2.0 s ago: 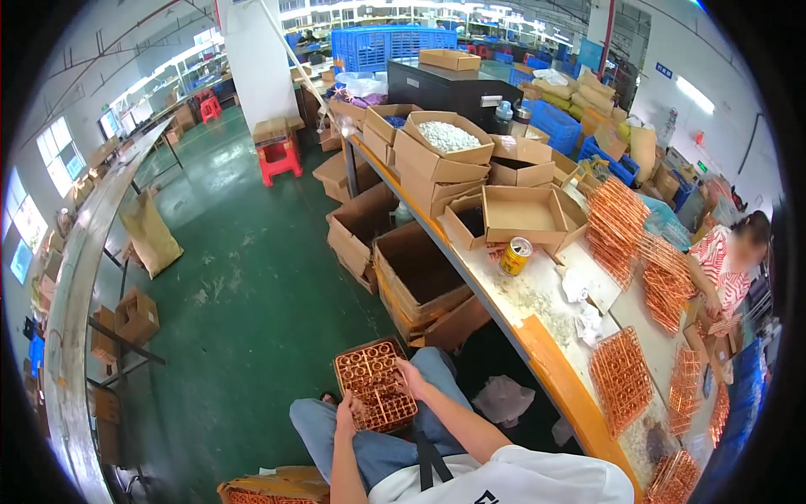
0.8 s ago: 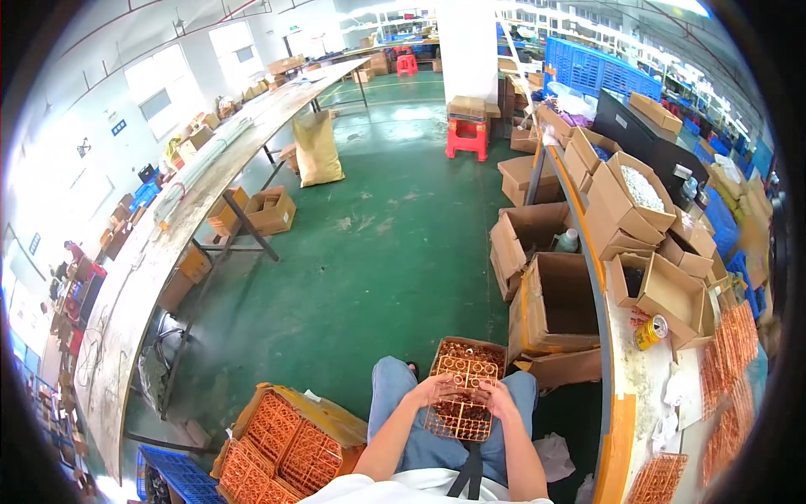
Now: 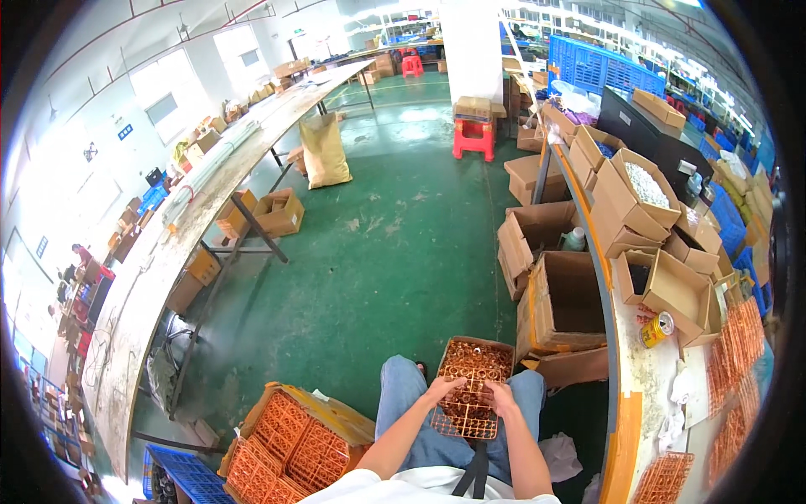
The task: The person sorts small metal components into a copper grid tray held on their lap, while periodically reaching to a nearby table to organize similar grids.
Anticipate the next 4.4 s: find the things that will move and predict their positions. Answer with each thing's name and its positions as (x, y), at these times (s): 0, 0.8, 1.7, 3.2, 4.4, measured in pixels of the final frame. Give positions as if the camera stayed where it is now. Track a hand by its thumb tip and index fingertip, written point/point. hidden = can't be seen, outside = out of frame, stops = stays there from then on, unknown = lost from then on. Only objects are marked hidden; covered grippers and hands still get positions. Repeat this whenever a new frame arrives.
left hand: (464, 381)/(462, 385) (457, 384)/(457, 383) (455, 372)/(458, 376) (450, 364)/(460, 371) (470, 383)/(470, 383)

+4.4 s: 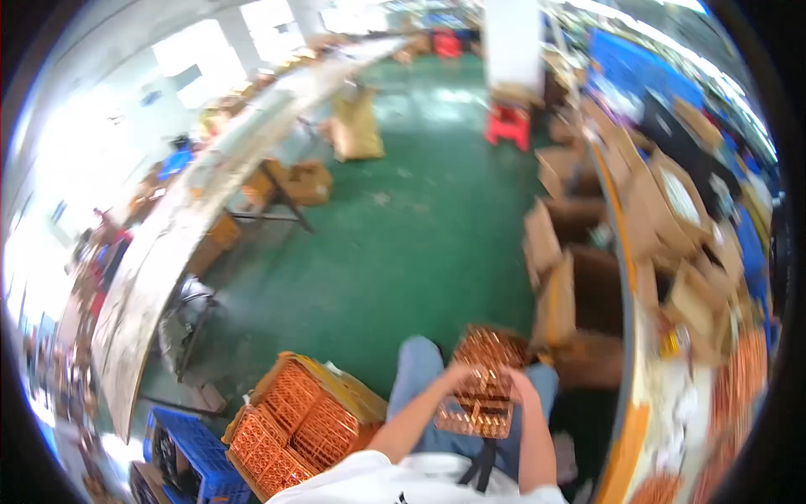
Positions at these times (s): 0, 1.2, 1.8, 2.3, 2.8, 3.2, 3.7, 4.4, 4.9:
copper plastic grid frame: (477, 402) (468, 397) (461, 391) (459, 390) (462, 393) (466, 387) (473, 366) (564, 350) (731, 391)
left hand: (485, 369)/(484, 369) (468, 361)/(473, 352) (465, 357)/(466, 351) (464, 356)/(468, 352) (471, 363)/(472, 352) (473, 358)/(472, 351) (452, 366)/(460, 365) (431, 352)/(423, 330) (438, 368)/(437, 344)
right hand: (504, 369)/(500, 369) (505, 361)/(503, 348) (511, 352)/(501, 348) (508, 351)/(498, 346) (511, 355)/(501, 351) (512, 352)/(502, 345) (526, 368)/(509, 365) (583, 427)/(573, 422) (738, 417)/(733, 414)

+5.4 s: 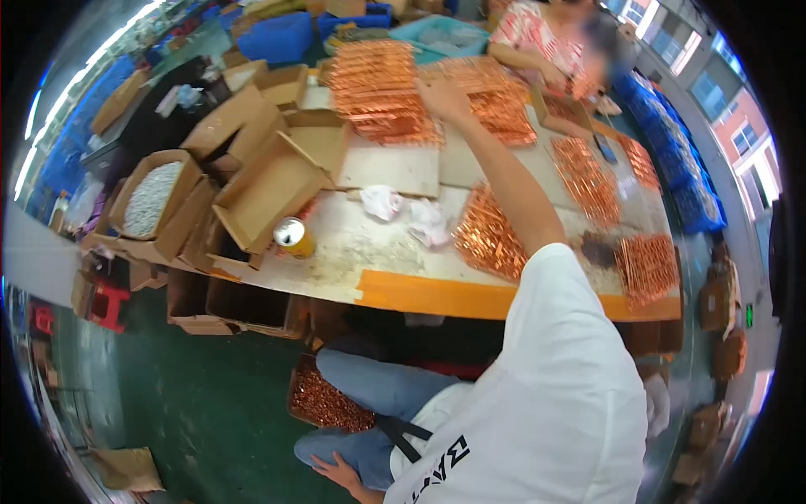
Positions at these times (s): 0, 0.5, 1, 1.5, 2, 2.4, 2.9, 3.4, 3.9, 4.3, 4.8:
copper plastic grid frame: (491, 232) (512, 232) (477, 261) (326, 449) (328, 426) (327, 414) (331, 417) (329, 423) (323, 420) (324, 413) (321, 410)
left hand: (337, 456)/(313, 458) (328, 447)/(303, 447) (325, 436)/(315, 424) (330, 458)/(320, 456) (327, 434)/(318, 433) (333, 425)/(328, 425) (331, 422)/(333, 418) (320, 429)/(331, 427) (331, 425)/(331, 420) (335, 419)/(334, 418) (333, 415)/(330, 417)
right hand: (412, 84)/(430, 95) (517, 213)/(527, 198) (507, 219)/(518, 214) (344, 430)/(340, 424) (327, 410)/(328, 405) (333, 396)/(333, 399) (336, 390)/(335, 394) (332, 394)/(337, 399) (338, 397)/(336, 397) (343, 395)/(340, 394) (343, 390)/(336, 387)

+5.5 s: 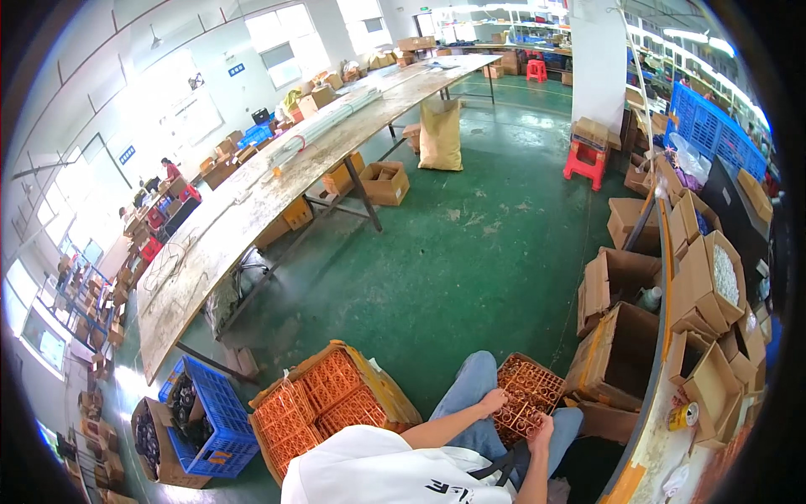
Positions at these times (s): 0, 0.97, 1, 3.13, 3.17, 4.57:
copper plastic grid frame: (525, 399) (528, 395) (499, 378) (531, 389) (531, 389) (523, 403)
left hand: (507, 400)/(512, 398) (515, 406)/(519, 403) (510, 404)/(513, 401) (503, 411)/(506, 395) (503, 411)/(506, 394) (525, 377)/(523, 378)
right hand: (540, 415)/(539, 418) (534, 416)/(532, 409) (530, 412)/(528, 404) (522, 418)/(530, 417) (523, 417)/(530, 416) (540, 425)/(534, 420)

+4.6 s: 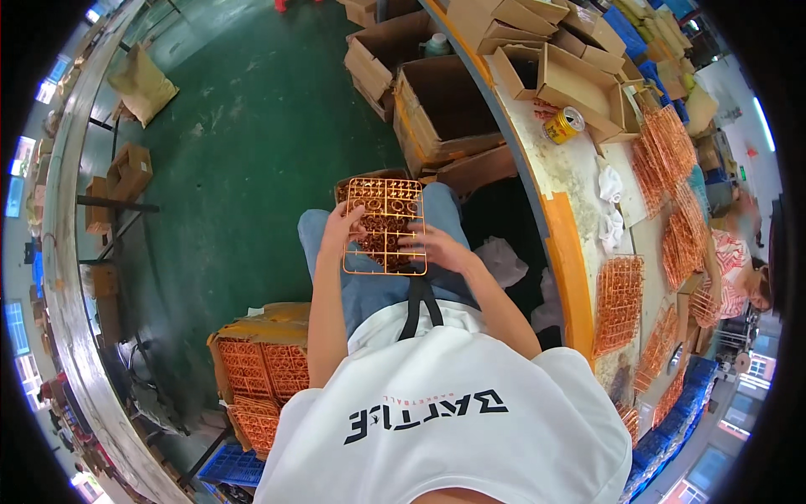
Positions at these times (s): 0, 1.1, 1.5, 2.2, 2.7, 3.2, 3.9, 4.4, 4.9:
copper plastic grid frame: (384, 227) (378, 242) (380, 245) (369, 236) (355, 230) (348, 223) (432, 208) (656, 148) (656, 139)
left hand: (361, 205)/(362, 207) (373, 232)/(368, 226) (375, 233)/(372, 230) (362, 235)/(362, 229) (352, 224)/(359, 221) (346, 220)/(350, 212) (352, 198)/(359, 201) (334, 235)/(325, 214) (352, 193)/(346, 177)
right hand: (420, 232)/(410, 231) (398, 219)/(398, 228) (394, 223)/(393, 227) (389, 220)/(385, 209) (390, 207)/(388, 204) (394, 201)/(390, 203) (544, 235)/(527, 226) (701, 182)/(702, 194) (623, 311)/(636, 311)

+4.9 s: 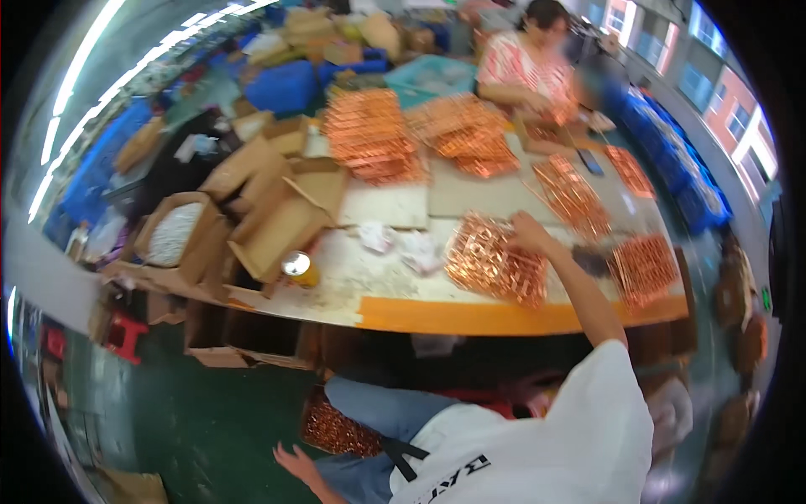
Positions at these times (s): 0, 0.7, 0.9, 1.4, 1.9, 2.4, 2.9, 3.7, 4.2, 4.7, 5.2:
copper plastic grid frame: (496, 257) (324, 419) (310, 458) (321, 438) (322, 430) (329, 442) (326, 440) (329, 437) (336, 436) stops
left hand: (298, 450)/(284, 447) (357, 436)/(344, 431) (333, 466)/(325, 466) (331, 447)/(326, 447) (331, 436)/(322, 443) (336, 454)/(331, 451) (327, 460)/(326, 455) (322, 447)/(320, 445) (329, 444)/(329, 444) (331, 448)/(329, 444) (324, 449)/(325, 447)
right hand: (505, 246)/(512, 225) (362, 401)/(357, 395) (344, 439)/(329, 441) (327, 421)/(327, 419) (328, 411)/(331, 413) (339, 432)/(335, 432) (328, 423)/(326, 425) (327, 431)/(330, 431) (328, 427)/(333, 429) (340, 422)/(336, 422) (333, 425)/(330, 423)

